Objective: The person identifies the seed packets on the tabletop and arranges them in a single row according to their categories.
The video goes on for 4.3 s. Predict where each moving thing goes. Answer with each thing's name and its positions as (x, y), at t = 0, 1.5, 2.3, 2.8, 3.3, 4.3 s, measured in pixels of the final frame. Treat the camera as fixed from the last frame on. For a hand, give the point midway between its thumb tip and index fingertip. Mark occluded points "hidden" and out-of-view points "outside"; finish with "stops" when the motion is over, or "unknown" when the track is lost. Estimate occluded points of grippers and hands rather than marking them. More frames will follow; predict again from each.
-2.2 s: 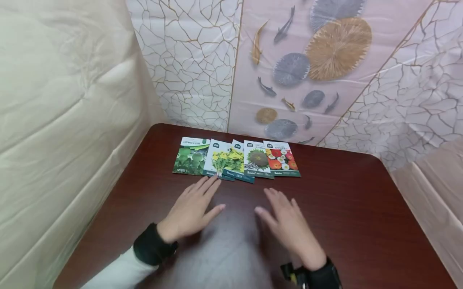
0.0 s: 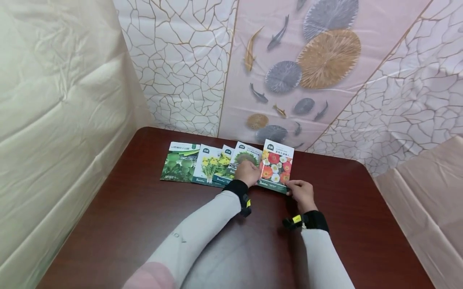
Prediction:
red and white poppy seed packet: (276, 166) (193, 228) (122, 257) (108, 273) stops
left hand: (264, 171) (177, 229) (127, 259) (133, 245) (189, 213) (232, 174)
right hand: (291, 182) (216, 238) (160, 261) (177, 244) (259, 229) (259, 180)

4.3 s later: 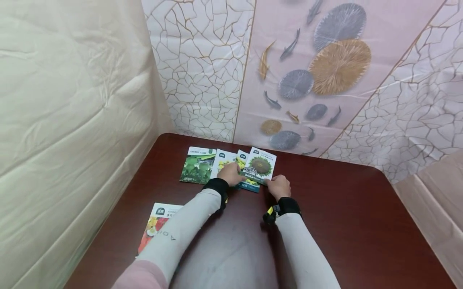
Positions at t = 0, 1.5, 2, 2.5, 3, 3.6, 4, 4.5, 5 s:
seed packet with large green sunflower head: (259, 166) (252, 185) (236, 201) (204, 233) stops
left hand: (247, 177) (229, 214) (215, 231) (186, 258) (184, 264) (198, 224) (210, 212) (233, 177) (236, 183)
right hand: (273, 182) (269, 217) (255, 232) (221, 260) (220, 263) (259, 226) (274, 221) (265, 185) (260, 185)

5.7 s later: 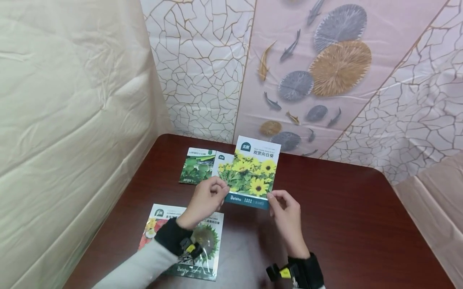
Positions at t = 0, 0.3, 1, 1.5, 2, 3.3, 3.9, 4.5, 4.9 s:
yellow sunflowers seed packet: (252, 173) (252, 186) (238, 239) (240, 247) (230, 242) stops
white dandelion seed packet: (223, 168) (223, 168) (223, 168) (223, 168) (223, 168) (224, 170) (221, 171) (230, 166) (229, 193)
left hand: (234, 189) (227, 205) (222, 252) (224, 260) (226, 237) (215, 175) (212, 179) (216, 178) (211, 207)
right hand: (272, 193) (274, 209) (261, 257) (264, 265) (266, 244) (243, 177) (241, 184) (253, 182) (259, 212)

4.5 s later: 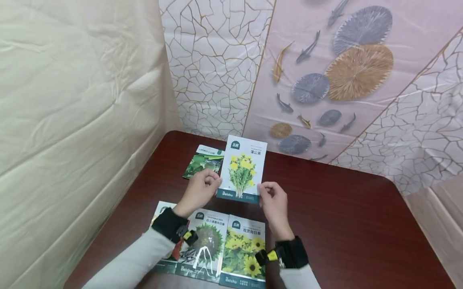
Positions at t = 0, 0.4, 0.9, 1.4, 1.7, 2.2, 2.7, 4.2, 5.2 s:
white dandelion seed packet: (242, 169) (243, 197) (252, 211) (285, 256) (289, 263) (286, 262) (288, 257) stops
green cucumber seed packet: (203, 162) (203, 162) (203, 162) (203, 162) (203, 162) (203, 162) (203, 162) (205, 165) (234, 180)
left hand: (225, 179) (220, 210) (230, 224) (268, 267) (271, 271) (267, 267) (257, 233) (193, 170) (214, 199)
right hand: (263, 185) (268, 217) (278, 233) (309, 274) (314, 281) (309, 280) (300, 247) (218, 179) (259, 202)

